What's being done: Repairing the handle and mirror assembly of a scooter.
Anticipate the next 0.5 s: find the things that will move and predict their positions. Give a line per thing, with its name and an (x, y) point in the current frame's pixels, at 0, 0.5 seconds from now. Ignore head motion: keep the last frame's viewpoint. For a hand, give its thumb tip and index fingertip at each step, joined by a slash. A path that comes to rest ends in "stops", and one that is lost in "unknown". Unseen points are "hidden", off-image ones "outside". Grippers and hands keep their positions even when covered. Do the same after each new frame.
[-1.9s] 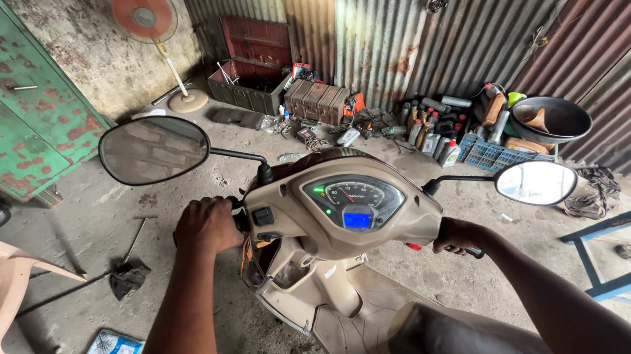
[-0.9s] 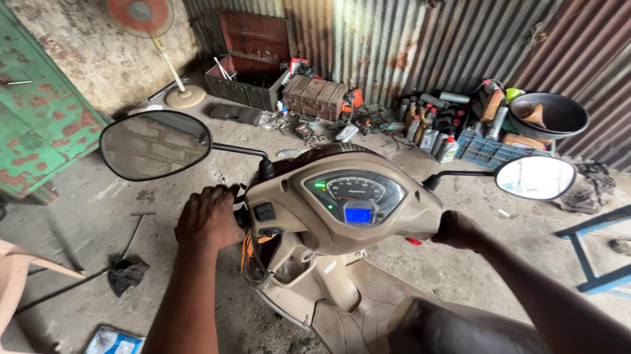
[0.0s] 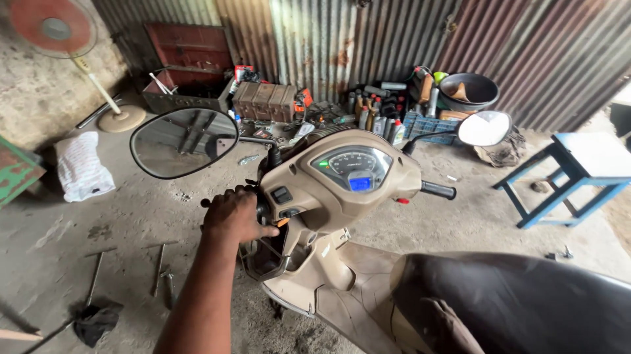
left hand: (278, 235)/(246, 203) (259, 220)/(247, 208)
right hand: (426, 327)/(421, 296) (388, 256)/(385, 262)

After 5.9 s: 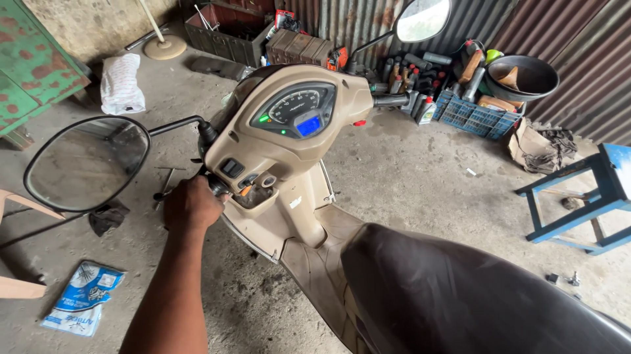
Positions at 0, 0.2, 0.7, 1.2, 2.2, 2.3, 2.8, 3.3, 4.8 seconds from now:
beige scooter: (306, 151) (306, 149) (312, 149) (309, 152) (316, 167) (319, 165) stops
left hand: (226, 198)/(206, 193) (223, 197)/(205, 194) (223, 195)/(204, 194) (222, 194)/(202, 195) (210, 179)/(200, 171) (207, 177)/(203, 171) (234, 195)/(207, 176) (248, 192)/(210, 165) (213, 180)/(200, 166)

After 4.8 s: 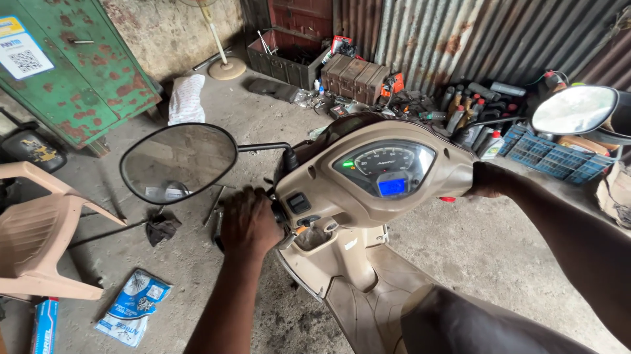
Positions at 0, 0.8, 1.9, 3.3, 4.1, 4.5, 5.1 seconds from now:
left hand: (272, 224)/(261, 207) (272, 215)/(261, 198) (265, 198)/(257, 196) (274, 198)/(259, 178) (275, 197)/(258, 175) (270, 198)/(257, 185) (270, 201)/(257, 186)
right hand: (457, 201)/(465, 181) (452, 191)/(476, 190) (468, 229)/(474, 216) (466, 216)/(475, 216) (460, 220)/(474, 220) (469, 230)/(470, 220) (465, 222)/(475, 220)

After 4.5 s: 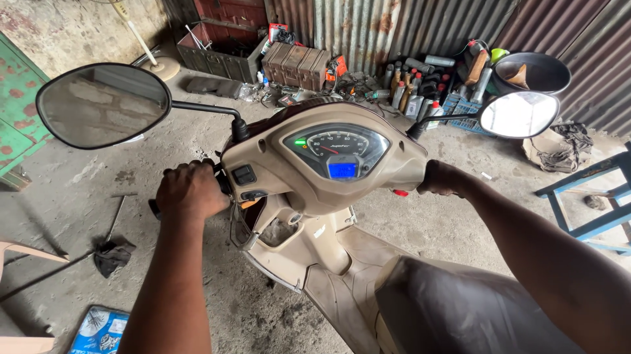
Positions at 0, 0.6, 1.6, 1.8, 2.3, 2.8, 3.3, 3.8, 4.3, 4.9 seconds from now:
left hand: (219, 200)/(202, 188) (220, 202)/(203, 189) (226, 200)/(210, 190) (224, 198)/(210, 199) (227, 201)/(211, 198) (232, 196)/(212, 176) (234, 197)/(212, 180) (229, 198)/(210, 179) (221, 195)/(206, 190) (227, 198)/(210, 194)
right hand: (420, 194)/(420, 185) (416, 188)/(425, 184) (426, 196)/(425, 186) (427, 196)/(426, 186) (427, 197)/(428, 187) (424, 186)/(432, 185) (428, 180)/(430, 184) (427, 198)/(423, 185) (426, 199)/(425, 189) (420, 201)/(425, 191)

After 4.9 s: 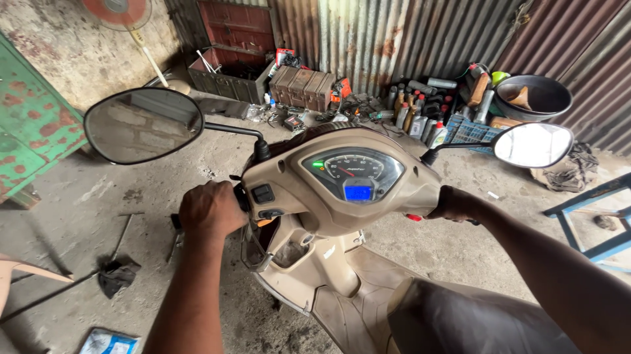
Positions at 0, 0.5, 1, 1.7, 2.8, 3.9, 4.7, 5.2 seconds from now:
left hand: (240, 215)/(223, 210) (238, 212)/(219, 192) (234, 213)/(217, 198) (240, 215)/(219, 199) (234, 213)/(217, 207) (238, 211)/(217, 195) (239, 216)/(216, 198) (238, 211)/(215, 199)

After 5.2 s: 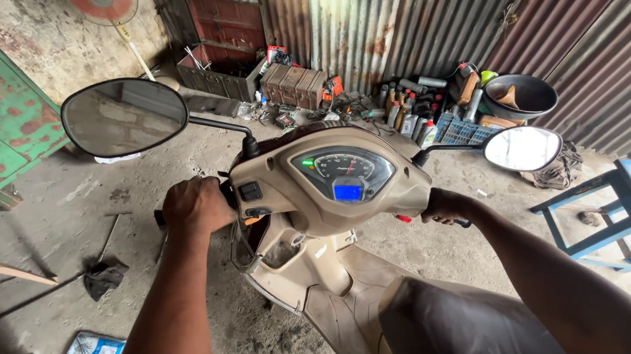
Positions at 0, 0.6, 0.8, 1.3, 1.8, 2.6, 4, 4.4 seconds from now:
right hand: (428, 223)/(420, 211) (428, 223)/(422, 210) (428, 224)/(422, 209) (425, 219)/(424, 208) (415, 211)/(428, 208) (419, 211)/(431, 212) (418, 209)/(428, 210) (419, 214)/(428, 213)

